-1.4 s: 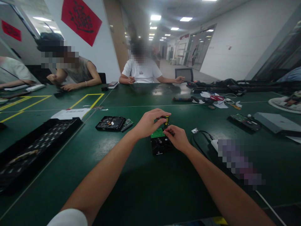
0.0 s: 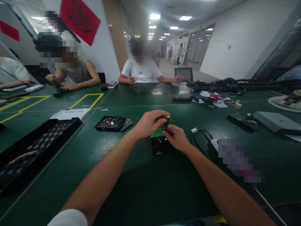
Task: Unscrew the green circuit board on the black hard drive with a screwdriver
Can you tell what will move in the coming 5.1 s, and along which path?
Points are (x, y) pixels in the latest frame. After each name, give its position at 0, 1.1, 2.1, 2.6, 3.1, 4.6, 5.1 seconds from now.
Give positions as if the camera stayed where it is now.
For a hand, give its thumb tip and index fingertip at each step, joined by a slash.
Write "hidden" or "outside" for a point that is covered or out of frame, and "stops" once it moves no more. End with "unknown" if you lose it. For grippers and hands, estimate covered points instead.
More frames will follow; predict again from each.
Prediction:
black and yellow screwdriver: (166, 124) (169, 121) (171, 124) (176, 127) (177, 140) (183, 137) (182, 135)
black hard drive with green circuit board: (161, 141) (161, 141) (161, 141) (162, 140) (161, 140) (155, 140) (154, 140)
left hand: (166, 120)/(170, 115) (166, 122)/(170, 112) (173, 127)/(175, 120) (162, 140)/(162, 132) (170, 154)/(161, 130) (158, 150)/(152, 132) (157, 150)/(153, 132)
right hand: (164, 132)/(165, 132) (167, 129)/(166, 130) (172, 128)/(171, 115) (173, 125)/(173, 121) (169, 133)/(164, 122) (176, 126)/(174, 125) (177, 126)/(174, 125)

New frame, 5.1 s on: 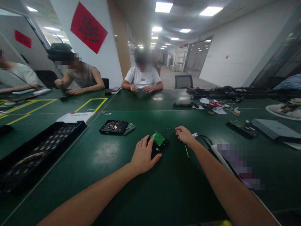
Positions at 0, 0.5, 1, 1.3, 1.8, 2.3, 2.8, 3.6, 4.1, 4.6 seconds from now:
black and yellow screwdriver: (183, 140) (180, 136) (177, 132) (177, 132) (176, 132) (176, 131) (177, 134) stops
right hand: (178, 131)/(175, 130) (169, 126)/(171, 125) (167, 126)/(168, 126) (167, 124)/(168, 125) (162, 125)/(164, 124) (170, 123)/(169, 123) (175, 126)/(171, 122) (169, 127)/(168, 125) (171, 127)/(169, 127) (171, 127)/(170, 127)

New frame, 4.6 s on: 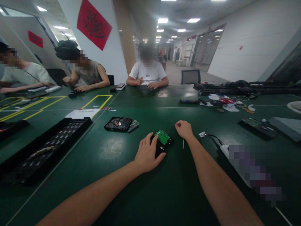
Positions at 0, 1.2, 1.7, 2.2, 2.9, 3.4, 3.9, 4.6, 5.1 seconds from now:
black and yellow screwdriver: (183, 134) (183, 134) (185, 136) (188, 146) (188, 150) stops
left hand: (163, 153)/(159, 135) (162, 156)/(162, 134) (163, 154)/(163, 136) (165, 154)/(165, 135) (165, 149)/(167, 135) stops
right hand: (177, 125)/(176, 126) (176, 125)/(176, 125) (177, 126)/(177, 127) (175, 132)/(175, 132) (172, 137)/(172, 137) stops

